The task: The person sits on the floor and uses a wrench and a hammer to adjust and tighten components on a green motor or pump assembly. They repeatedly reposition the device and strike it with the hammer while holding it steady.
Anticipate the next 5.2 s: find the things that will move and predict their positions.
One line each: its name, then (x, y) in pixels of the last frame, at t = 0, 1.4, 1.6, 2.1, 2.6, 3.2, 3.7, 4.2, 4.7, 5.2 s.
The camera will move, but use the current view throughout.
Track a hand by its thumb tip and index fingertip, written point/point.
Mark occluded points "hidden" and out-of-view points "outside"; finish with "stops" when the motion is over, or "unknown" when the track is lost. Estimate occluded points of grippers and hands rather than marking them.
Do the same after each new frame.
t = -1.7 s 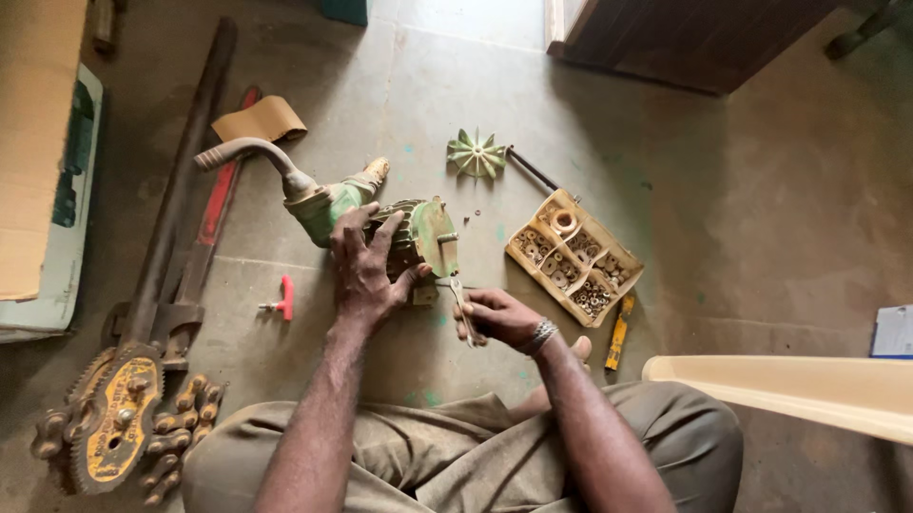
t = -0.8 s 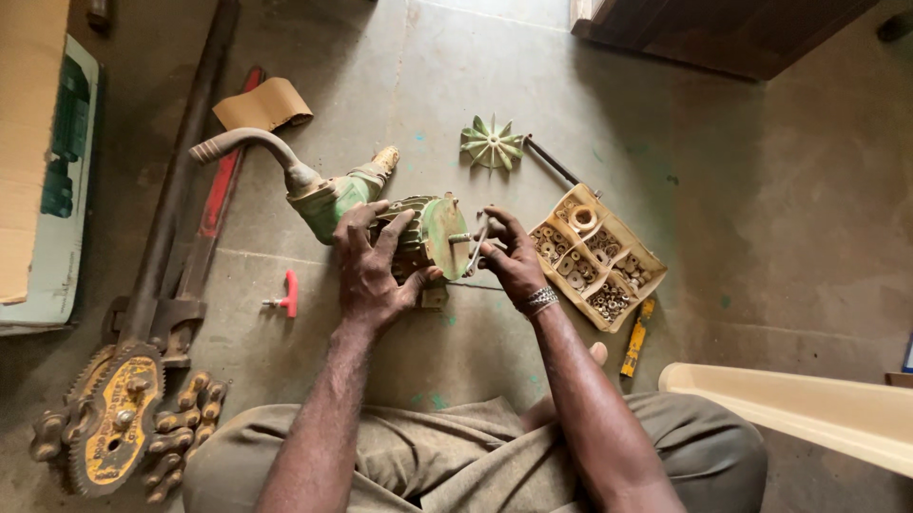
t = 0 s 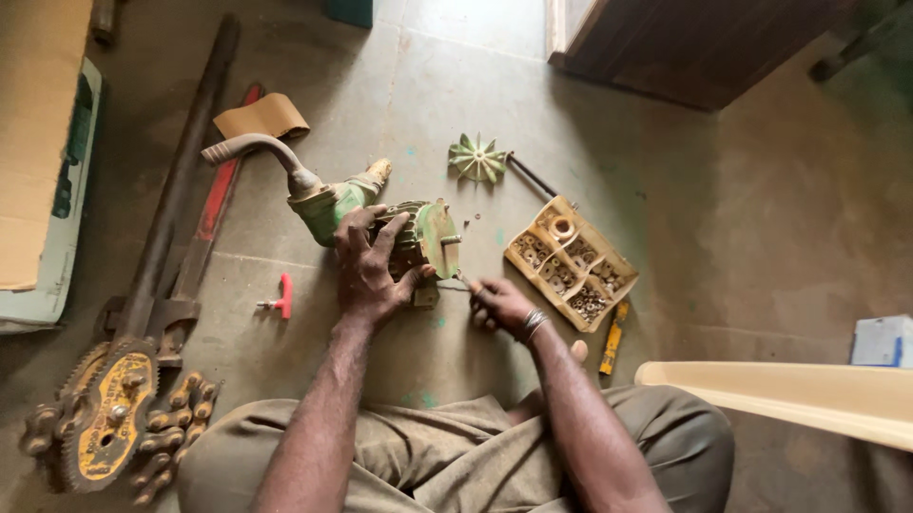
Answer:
small silver wrench: (474, 291) (473, 267) (474, 268) (464, 302) (478, 294) (474, 279) (472, 294) (485, 290) (481, 286) (470, 276)
left hand: (433, 268)/(404, 215) (439, 273)/(408, 217) (438, 274)/(408, 217) (436, 270)/(406, 215) (432, 272)/(404, 216) (437, 272)/(411, 216) (438, 269)/(408, 217) (431, 291)/(407, 220) stops
right hand: (470, 285)/(471, 301) (473, 269)/(468, 268) (470, 270)/(467, 271) (469, 286)/(467, 302) (475, 283)/(473, 300) (476, 274)/(478, 281) (466, 279)/(460, 296) (488, 281)/(483, 298) (479, 278)/(478, 291) (472, 272)/(472, 276)

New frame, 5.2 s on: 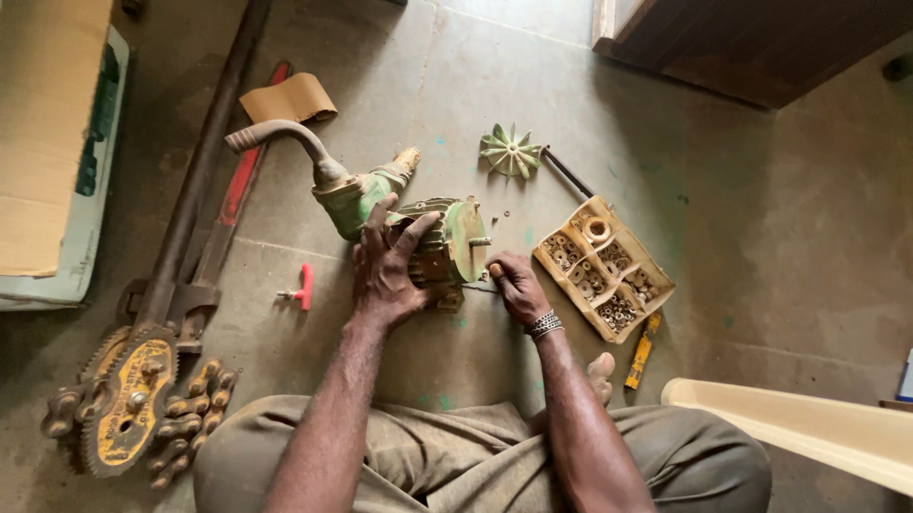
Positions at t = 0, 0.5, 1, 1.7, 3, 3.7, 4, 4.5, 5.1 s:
small silver wrench: (489, 272) (483, 292) (501, 290) (496, 284) (495, 263) (489, 264) (493, 266) (503, 258) (506, 268)
left hand: (448, 292)/(429, 216) (446, 289)/(426, 214) (443, 284)/(425, 216) (442, 280)/(428, 213) (447, 278)/(429, 213) (448, 282)/(427, 212) (449, 281)/(428, 212) (389, 233)/(345, 178) (401, 235)/(318, 167)
right hand: (491, 269)/(491, 272) (491, 282)/(481, 303) (507, 290)/(493, 302) (501, 280)/(503, 296) (493, 251)/(501, 245) (487, 249)/(494, 249) (493, 251)/(493, 251) (497, 258)/(501, 239) (505, 264)/(506, 273)

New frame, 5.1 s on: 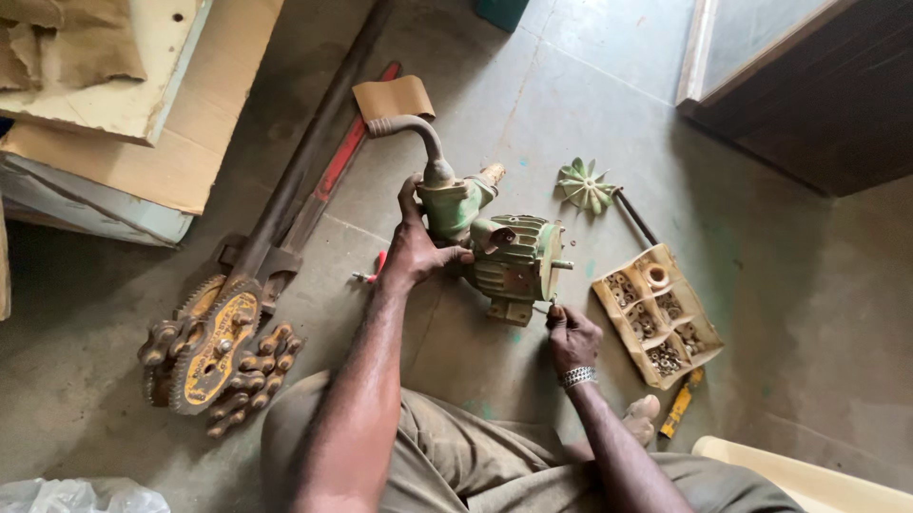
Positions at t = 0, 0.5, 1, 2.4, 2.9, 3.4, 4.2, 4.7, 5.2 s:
left hand: (472, 253)/(414, 175) (467, 250)/(413, 173) (465, 256)/(410, 178) (483, 275)/(408, 178) (484, 264)/(424, 177) (482, 262)/(426, 176) (466, 216)/(418, 170) stops
right hand: (555, 302)/(551, 311) (558, 320)/(548, 324) (560, 306)/(553, 312) (560, 294)/(560, 285) (558, 296)/(559, 293) (560, 302)/(553, 317) (560, 305)/(557, 299) (559, 296)/(570, 278) (564, 277)/(574, 263)

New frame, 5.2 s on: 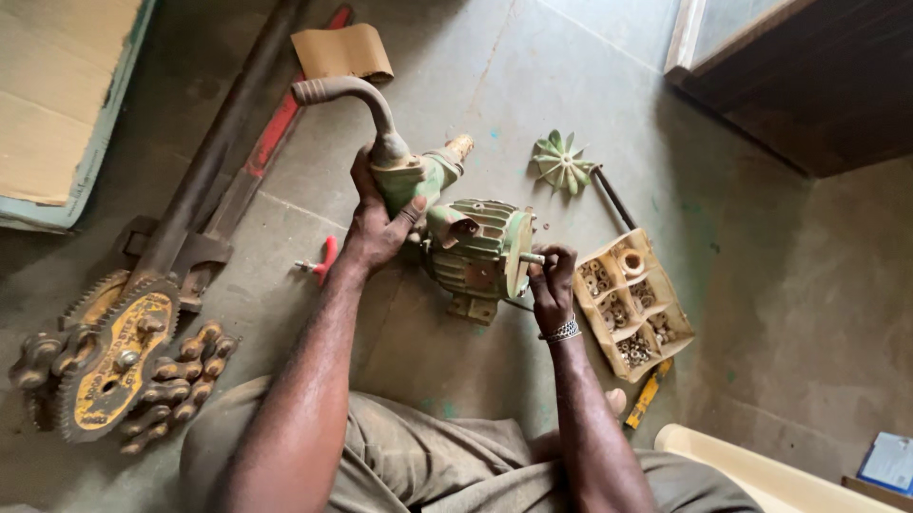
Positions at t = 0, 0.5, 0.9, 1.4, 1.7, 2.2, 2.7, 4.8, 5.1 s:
green motor pump assembly: (445, 228) (445, 228) (443, 227) (442, 225) (440, 223) (444, 225) (423, 229) (430, 251) (429, 248)
small silver wrench: (526, 284) (526, 285) (527, 287) (523, 292) (514, 303) (536, 333) stops
yellow metal chisel bar: (646, 396) (646, 396) (646, 396) (646, 396) (646, 396) (646, 396) (646, 396) (558, 338) (362, 452)
left hand: (422, 199)/(369, 143) (422, 198)/(369, 143) (420, 195)/(363, 139) (418, 194)/(361, 142) (418, 193)/(360, 142) (421, 196)/(376, 133) (402, 232)/(366, 184) (420, 233)/(420, 222) (429, 249)/(425, 219)
right hand: (534, 265)/(546, 251) (531, 272)/(526, 255) (525, 282)/(524, 265) (531, 284)/(525, 276) (519, 305)/(513, 303) (535, 318)/(543, 324) (478, 304)/(498, 274) (541, 342)/(538, 338) (384, 449)/(359, 443)

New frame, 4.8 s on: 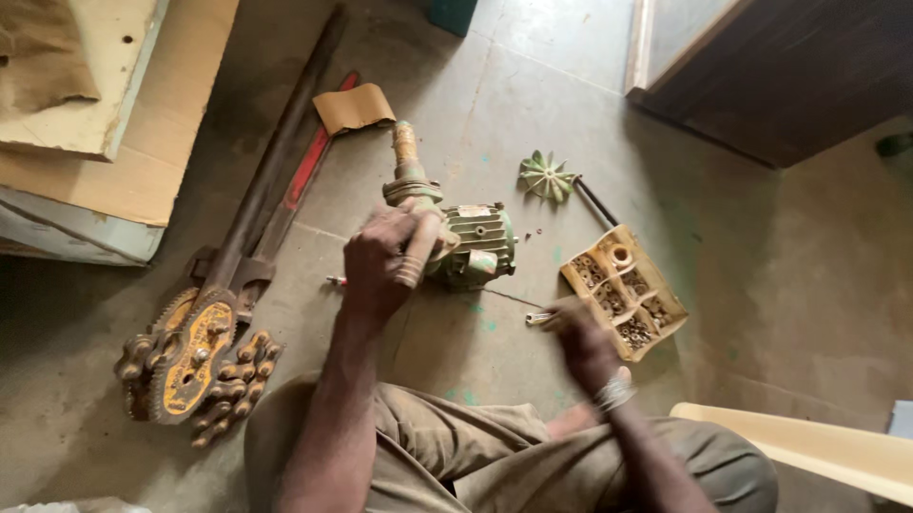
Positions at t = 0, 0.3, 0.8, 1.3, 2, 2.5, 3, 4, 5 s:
green motor pump assembly: (445, 238) (444, 236) (447, 236) (446, 229) (453, 227) (450, 215) (449, 214) (453, 211) (417, 240)
yellow metal chisel bar: (564, 309) (408, 432) (433, 359) (451, 361) (440, 391) (441, 342) (440, 408) (467, 332) (545, 325)
left hand: (436, 223)/(435, 217) (444, 235)/(438, 215) (450, 236)/(445, 223) (453, 232)/(447, 221) (455, 229)/(453, 208) (456, 227)/(452, 205) (458, 231)/(459, 208) (462, 235)/(460, 205) (405, 212)/(392, 210)
right hand: (553, 325)/(550, 321) (427, 430)/(405, 425) (440, 405)/(418, 385) (449, 386)/(435, 370) (455, 395)/(435, 381) (452, 405)/(428, 394) (461, 403)/(437, 384) (478, 353)/(451, 339) (541, 318)/(545, 313)

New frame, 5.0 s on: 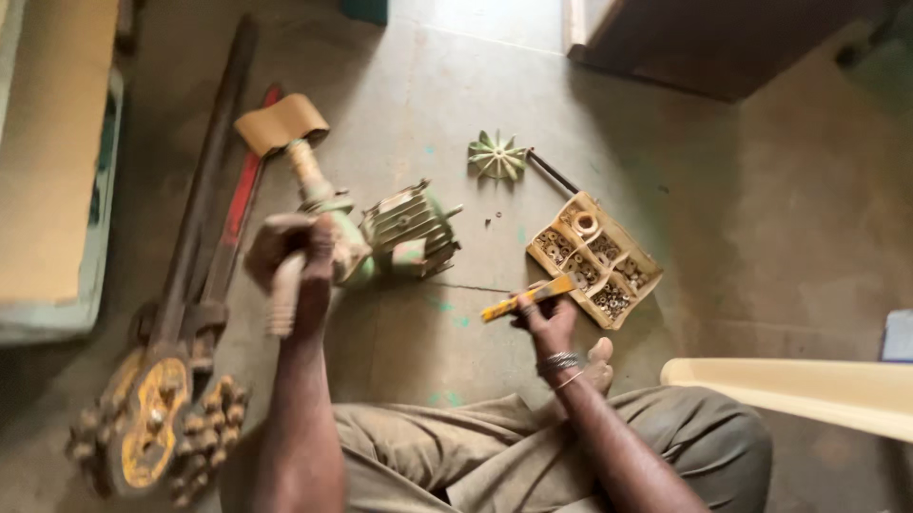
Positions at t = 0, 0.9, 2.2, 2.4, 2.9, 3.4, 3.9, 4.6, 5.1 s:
green motor pump assembly: (364, 239) (407, 259) (423, 254) (418, 251) (419, 255) (416, 263) (399, 257) (356, 265) (345, 263)
yellow metal chisel bar: (528, 298) (603, 270) (518, 272) (515, 267) (511, 280) (539, 296) (569, 314) hidden hidden
left hand: (344, 211)/(330, 212) (389, 231)/(390, 218) (382, 229)/(380, 215) (376, 229)/(375, 219) (370, 228)/(370, 218) (377, 230)/(378, 222) (338, 225)/(339, 218) (247, 197)/(253, 187) (240, 196)/(243, 192)
right hand: (523, 291)/(527, 285) (599, 261)/(646, 268) (548, 262)/(549, 263) (515, 266)/(515, 263) (506, 273)/(507, 275) (524, 275)/(531, 269) (461, 272)/(467, 281) (500, 281)/(505, 282) (519, 298)/(514, 288)

